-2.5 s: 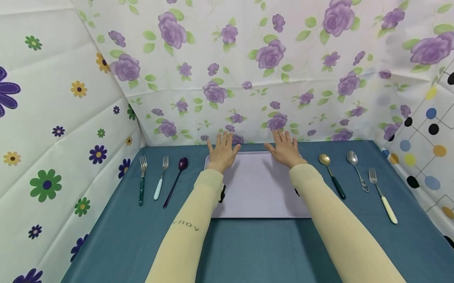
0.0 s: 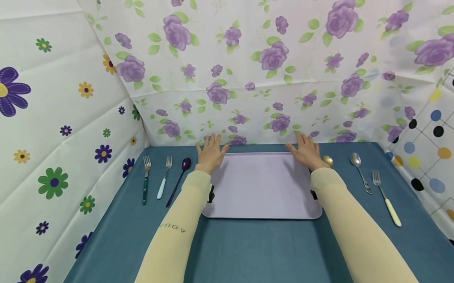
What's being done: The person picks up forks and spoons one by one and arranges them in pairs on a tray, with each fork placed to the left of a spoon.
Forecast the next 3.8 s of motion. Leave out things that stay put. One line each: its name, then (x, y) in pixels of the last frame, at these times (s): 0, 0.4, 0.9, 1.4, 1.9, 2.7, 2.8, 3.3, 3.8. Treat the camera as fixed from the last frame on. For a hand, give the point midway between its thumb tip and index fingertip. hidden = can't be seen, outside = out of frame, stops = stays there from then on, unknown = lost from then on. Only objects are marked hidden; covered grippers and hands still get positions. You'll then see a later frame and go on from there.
right hand: (288, 138) (290, 139) (294, 141) (297, 145) (299, 149) (301, 155) (301, 155) (301, 159) (300, 162)

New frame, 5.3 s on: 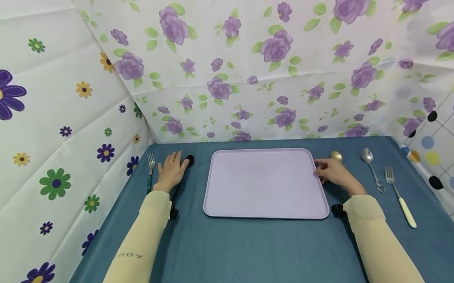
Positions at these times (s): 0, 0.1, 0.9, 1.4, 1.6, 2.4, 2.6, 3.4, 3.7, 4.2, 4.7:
left hand: (183, 155) (182, 156) (177, 158) (171, 159) (167, 160) (158, 165) (157, 166) (152, 171) (152, 170) (151, 171) (157, 168)

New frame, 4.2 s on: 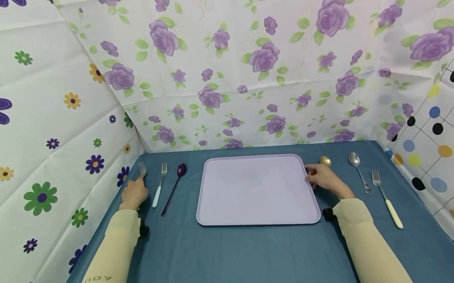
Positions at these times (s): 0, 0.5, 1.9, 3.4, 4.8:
green-handled fork: (141, 186) (145, 181) (165, 176) (198, 177) (212, 187)
left hand: (142, 180) (149, 177) (167, 167) (198, 169) (213, 178)

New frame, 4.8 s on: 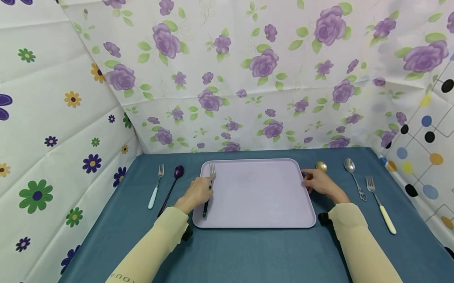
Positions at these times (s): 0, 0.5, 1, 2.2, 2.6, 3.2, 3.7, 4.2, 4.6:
left hand: (211, 180) (212, 182) (212, 183) (201, 173) (194, 173) (188, 175) (181, 175) (176, 177) (175, 180)

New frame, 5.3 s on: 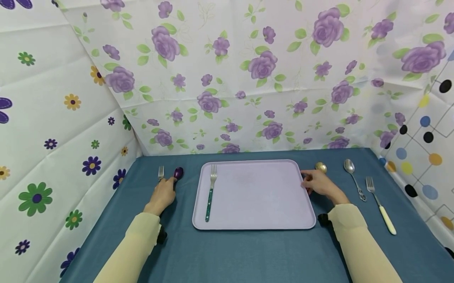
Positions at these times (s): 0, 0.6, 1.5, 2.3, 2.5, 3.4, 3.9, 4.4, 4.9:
purple spoon: (170, 192) (171, 192) (172, 192) (180, 189) (183, 187) (194, 186) (198, 184) (204, 185) (207, 186)
left hand: (173, 183) (175, 183) (176, 183) (184, 179) (186, 178) (195, 176) (201, 175) (206, 176) (210, 177)

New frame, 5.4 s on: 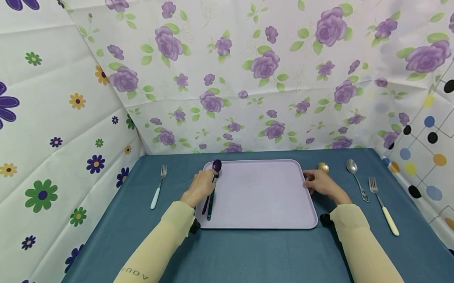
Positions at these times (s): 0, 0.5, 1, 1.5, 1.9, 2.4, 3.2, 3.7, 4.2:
purple spoon: (211, 186) (216, 187) (221, 188) (221, 191) stops
left hand: (213, 176) (217, 177) (221, 179) (221, 181) (220, 186) (221, 186) (222, 184) (223, 180) (221, 177)

